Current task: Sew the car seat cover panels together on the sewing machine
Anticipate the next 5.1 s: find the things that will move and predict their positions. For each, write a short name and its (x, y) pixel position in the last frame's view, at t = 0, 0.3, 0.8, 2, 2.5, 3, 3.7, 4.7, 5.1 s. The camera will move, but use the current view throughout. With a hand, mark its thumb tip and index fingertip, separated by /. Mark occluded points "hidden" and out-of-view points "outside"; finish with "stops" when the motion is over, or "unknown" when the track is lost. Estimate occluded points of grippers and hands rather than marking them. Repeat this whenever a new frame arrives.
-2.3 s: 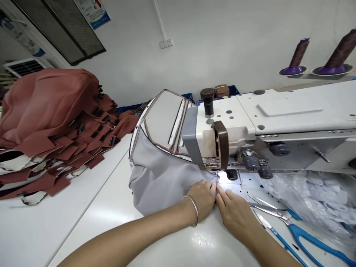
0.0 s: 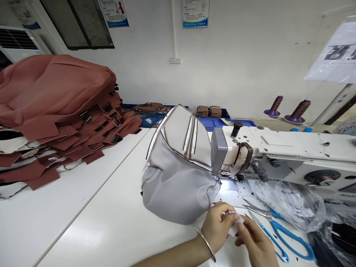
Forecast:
maroon car seat cover with grey lining: (178, 168) (178, 168) (178, 167) (180, 159) (180, 160) (177, 163) (176, 164) (178, 159) (181, 152)
small white fabric tab: (234, 225) (234, 225) (225, 197) (221, 197) (220, 198) (222, 194) hidden hidden (218, 192)
left hand: (237, 215)/(235, 220) (238, 225)/(233, 220) (220, 213)/(216, 199) (213, 189)/(218, 189) (214, 191)/(217, 192) (216, 206)/(218, 201) (218, 207)/(218, 201) (214, 203)/(217, 199) (210, 187)/(211, 186)
right hand: (239, 223)/(237, 222) (242, 221)/(238, 222) (231, 187)/(230, 191) (228, 195)/(219, 189) (221, 189)/(220, 188) (223, 190)/(225, 189) (222, 197)/(217, 187) (220, 191)/(218, 189) (219, 188)/(217, 192)

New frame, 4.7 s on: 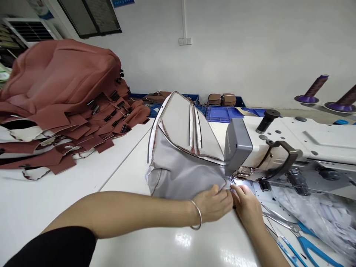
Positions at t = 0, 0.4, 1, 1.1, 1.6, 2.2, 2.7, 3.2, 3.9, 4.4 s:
maroon car seat cover with grey lining: (185, 154) (188, 145) (178, 167) (179, 167) (173, 175) (172, 171) (170, 168) (171, 168) (170, 165) (168, 160)
small white fabric tab: hidden (230, 192) hidden hidden hidden hidden (236, 195) (236, 196) (232, 185) (238, 193)
left hand: (225, 207)/(229, 201) (221, 188)/(222, 186) (229, 212)/(231, 206) (228, 212)/(229, 210) (237, 219)/(234, 219) (234, 209)/(232, 210) (228, 192)/(229, 197) (233, 206)/(233, 210) (234, 204)/(233, 201) (232, 199)/(232, 196)
right hand: (233, 191)/(230, 188) (231, 188)/(229, 192) (237, 191)/(235, 188) (238, 192)/(235, 192) (237, 194)/(234, 195) (235, 194)/(232, 195) (239, 192)/(235, 193) (240, 195)/(236, 197) (242, 197)/(233, 192) (246, 188)/(242, 184)

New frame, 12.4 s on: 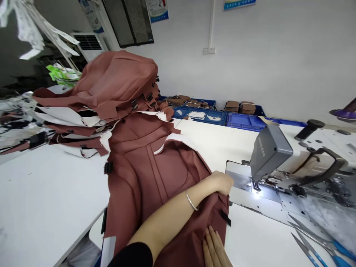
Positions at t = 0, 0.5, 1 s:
left hand: (227, 193)/(229, 192) (230, 198)/(230, 197) (233, 200)/(231, 197)
right hand: (211, 252)/(200, 241) (236, 221)/(233, 224) (240, 228)/(234, 227)

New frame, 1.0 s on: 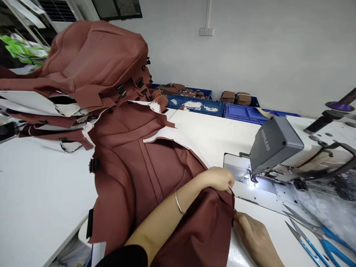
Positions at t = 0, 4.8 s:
left hand: (231, 194)/(229, 191) outside

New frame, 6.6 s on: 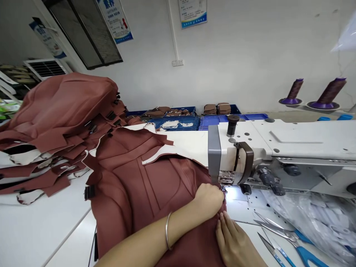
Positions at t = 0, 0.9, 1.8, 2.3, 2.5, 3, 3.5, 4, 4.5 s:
maroon car seat cover with grey lining: (156, 197) (157, 194) (156, 197) (160, 207) (159, 206) (160, 203) (157, 204) (157, 202) (158, 198)
short black strap: hidden hidden hidden hidden (225, 200) (225, 199) (226, 197) (225, 196) (224, 192)
left hand: (218, 202)/(217, 202) (217, 197)/(217, 198) (214, 205)/(221, 197) (220, 209)/(222, 211) (222, 196)/(224, 196) (226, 202)/(223, 204) (226, 207)/(221, 204) (222, 205)/(220, 205) (219, 194)/(216, 199)
right hand: (224, 236)/(215, 224) (224, 237)/(217, 223) (225, 226)/(219, 214) (224, 223)/(219, 212) (226, 227)/(219, 213) (227, 227)/(219, 215) (226, 237)/(218, 220) (228, 235)/(219, 220) (227, 231)/(218, 216)

